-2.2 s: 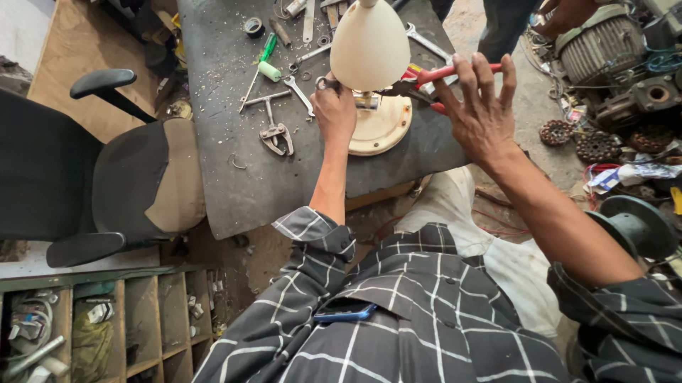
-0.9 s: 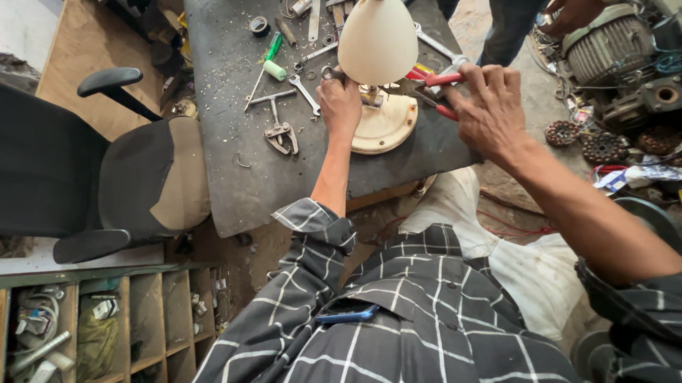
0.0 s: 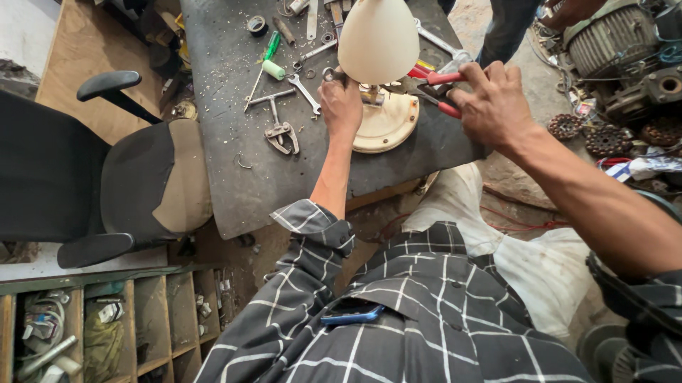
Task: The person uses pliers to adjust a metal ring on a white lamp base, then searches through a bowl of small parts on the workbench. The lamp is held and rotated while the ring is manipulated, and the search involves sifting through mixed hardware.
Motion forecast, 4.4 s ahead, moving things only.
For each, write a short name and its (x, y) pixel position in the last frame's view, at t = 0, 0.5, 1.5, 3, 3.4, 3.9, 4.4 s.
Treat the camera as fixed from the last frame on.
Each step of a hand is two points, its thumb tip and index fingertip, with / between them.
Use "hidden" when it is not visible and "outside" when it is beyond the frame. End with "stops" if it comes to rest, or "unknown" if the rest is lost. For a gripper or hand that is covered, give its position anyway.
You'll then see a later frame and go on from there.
red-handled pliers: (432, 89) (432, 96) (430, 85) (436, 105) (434, 115) (431, 105) (430, 99)
right hand: (445, 107)/(460, 98) (448, 113)/(437, 97) (442, 100)/(455, 59) (460, 130)/(442, 131) (465, 128)/(436, 126) (444, 123)/(452, 105) (442, 116)/(455, 104)

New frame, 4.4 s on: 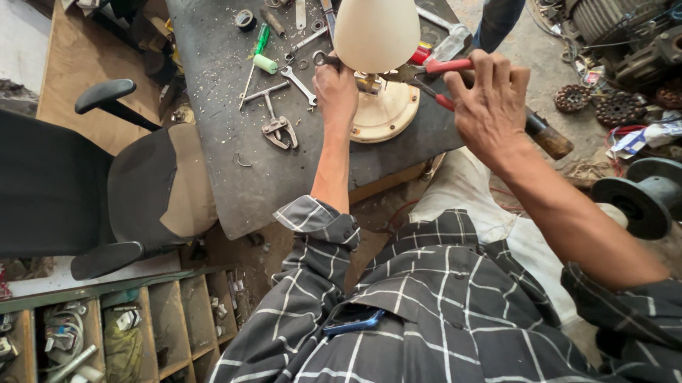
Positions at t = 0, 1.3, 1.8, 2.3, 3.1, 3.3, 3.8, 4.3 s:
right hand: (443, 97)/(455, 82) (437, 108)/(451, 86) (434, 109)/(448, 89) (438, 111)/(447, 94) (440, 105)/(440, 98) (439, 102)/(442, 84) (445, 111)/(444, 103) (438, 107)/(436, 90)

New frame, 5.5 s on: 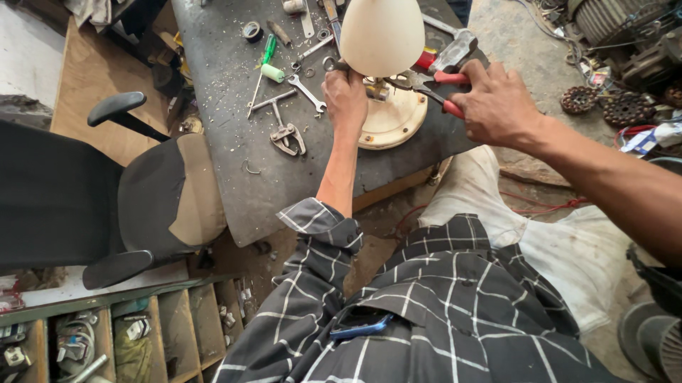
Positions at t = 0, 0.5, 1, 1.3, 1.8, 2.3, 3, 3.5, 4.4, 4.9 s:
red-handled pliers: (432, 88) (432, 89) (435, 83) (439, 90) outside (462, 41) hidden hidden hidden hidden
white lamp with conical cover and round base: (382, 47) (383, 42) (385, 41) (382, 41) (371, 56) (396, 60) (420, 63) (425, 55) (418, 35) (398, 42)
small steel combination wrench: (336, 65) (336, 64) (339, 60) (338, 70) (332, 85) (349, 91) (371, 102) (382, 100) (389, 80) (371, 87)
left hand: (355, 64)/(354, 69) (357, 62)/(355, 63) (358, 57)/(352, 63) (352, 68)/(342, 67) (349, 81)/(347, 86) (365, 87)/(368, 81) (386, 95)/(380, 79) (406, 83)/(392, 69) (404, 65)/(388, 54) (388, 71)/(371, 63)
right hand: (448, 110)/(458, 106) (448, 110)/(449, 102) (450, 102)/(460, 98) (451, 113)/(451, 101) outside (465, 67)/(465, 45) (430, 93)/(433, 86) (420, 87)/(429, 84) (412, 76)/(417, 66) (411, 77)/(419, 66)

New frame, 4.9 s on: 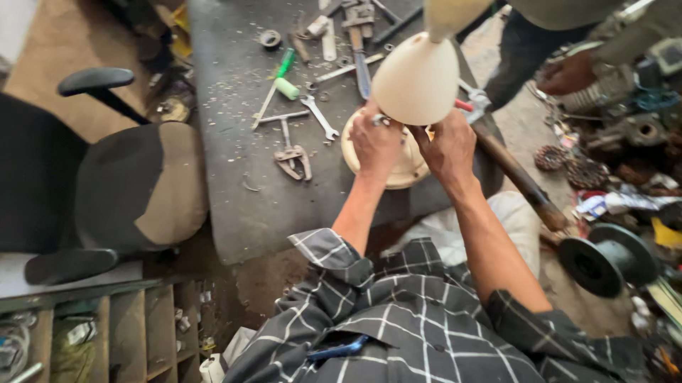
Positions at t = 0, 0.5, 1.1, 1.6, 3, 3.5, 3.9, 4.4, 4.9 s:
red-handled pliers: hidden hidden (456, 109) (445, 167) (459, 115) (443, 102) hidden hidden hidden
white lamp with conical cover and round base: (416, 85) (405, 81) (400, 80) (404, 86) (408, 87) (402, 87) (404, 87) (405, 83) (406, 82)
small steel combination wrench: (380, 120) (367, 111) (360, 109) (363, 113) (367, 113) (363, 114) (365, 114) (368, 109) (370, 108)
left hand: (400, 110)/(385, 98) (389, 103)/(376, 94) (383, 102)/(372, 92) (387, 104)/(375, 88) (391, 103)/(377, 91) (389, 101)/(378, 96) (387, 105)/(377, 98) (389, 100)/(378, 93) (392, 99)/(379, 95)
right hand: (421, 120)/(431, 112) (424, 111)/(427, 96) (464, 126)/(469, 103) (474, 196)/(454, 187) (465, 133)/(466, 115) (400, 121)/(412, 118) (402, 124)/(411, 110) (410, 124)/(416, 114) (403, 116)/(417, 108)

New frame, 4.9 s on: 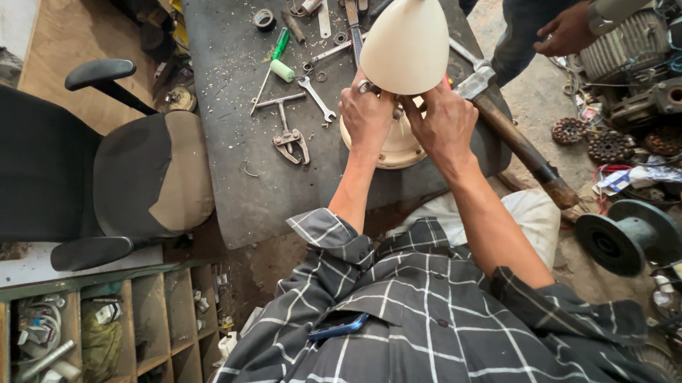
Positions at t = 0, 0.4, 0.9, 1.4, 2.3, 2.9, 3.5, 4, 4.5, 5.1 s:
white lamp with conical cover and round base: (405, 56) (405, 55) (405, 54) (403, 55) (403, 56) (405, 57) (400, 83) (394, 85) (388, 116) (388, 116)
small steel combination wrench: (369, 87) (369, 86) (369, 87) (366, 87) (367, 88) (369, 91) (359, 122) (339, 141) (231, 121) (216, 101)
small metal nut: hidden hidden hidden hidden hidden hidden (427, 121) (436, 152) (345, 178) hidden
left hand: (392, 76)/(378, 72) (392, 75)/(377, 65) (393, 75)/(378, 69) (389, 74)/(375, 68) (390, 77)/(378, 71) (391, 78)/(379, 75) (381, 108)/(380, 99) (362, 112)/(356, 93) (231, 94)/(232, 82) (204, 86)/(237, 77)
right hand: (402, 94)/(417, 85) (406, 95)/(415, 79) (410, 90)/(416, 81) (406, 95)/(412, 84) (410, 91)/(412, 81) (411, 99)/(416, 88) (418, 121)/(424, 112) (438, 152)/(440, 145) (364, 188)/(350, 181) (327, 111)/(325, 115)

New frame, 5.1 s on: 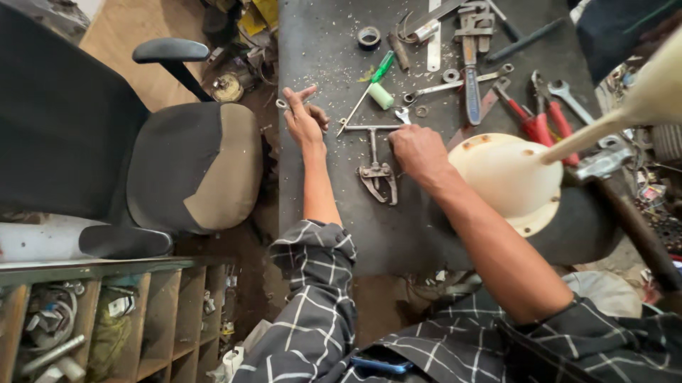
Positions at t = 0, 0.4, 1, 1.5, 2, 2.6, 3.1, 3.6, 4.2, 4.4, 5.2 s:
white lamp with conical cover and round base: (511, 179) (511, 179) (511, 179) (511, 179) (511, 179) (520, 179) (529, 150) (549, 130) (549, 128) (550, 137) (539, 129)
small steel combination wrench: (296, 110) (291, 118) (296, 110) (328, 102) (344, 104) (348, 130) stops
small shiny metal nut: (342, 121) (342, 121) (368, 156) (393, 188) (513, 229) (527, 245) (520, 192) (526, 156) hidden hidden hidden
left hand: (283, 90)/(314, 86) (272, 96)/(312, 85) (289, 89)/(324, 88) (342, 97)/(319, 83) (337, 92)/(324, 73) (520, 187)/(490, 108) (533, 141)/(510, 60) (560, 106)/(535, 41) (562, 102)/(521, 33) (557, 102)/(500, 25) (517, 133)/(454, 69)
right hand: (401, 142)/(397, 144) (359, 124)/(353, 118) (353, 121)/(349, 122) (407, 191)/(395, 183) (520, 232)/(509, 218) (527, 245)/(519, 231) (516, 192)/(511, 180) (514, 155)/(516, 143) (508, 153)/(513, 138) (508, 153)/(507, 139) (495, 151)/(500, 138)

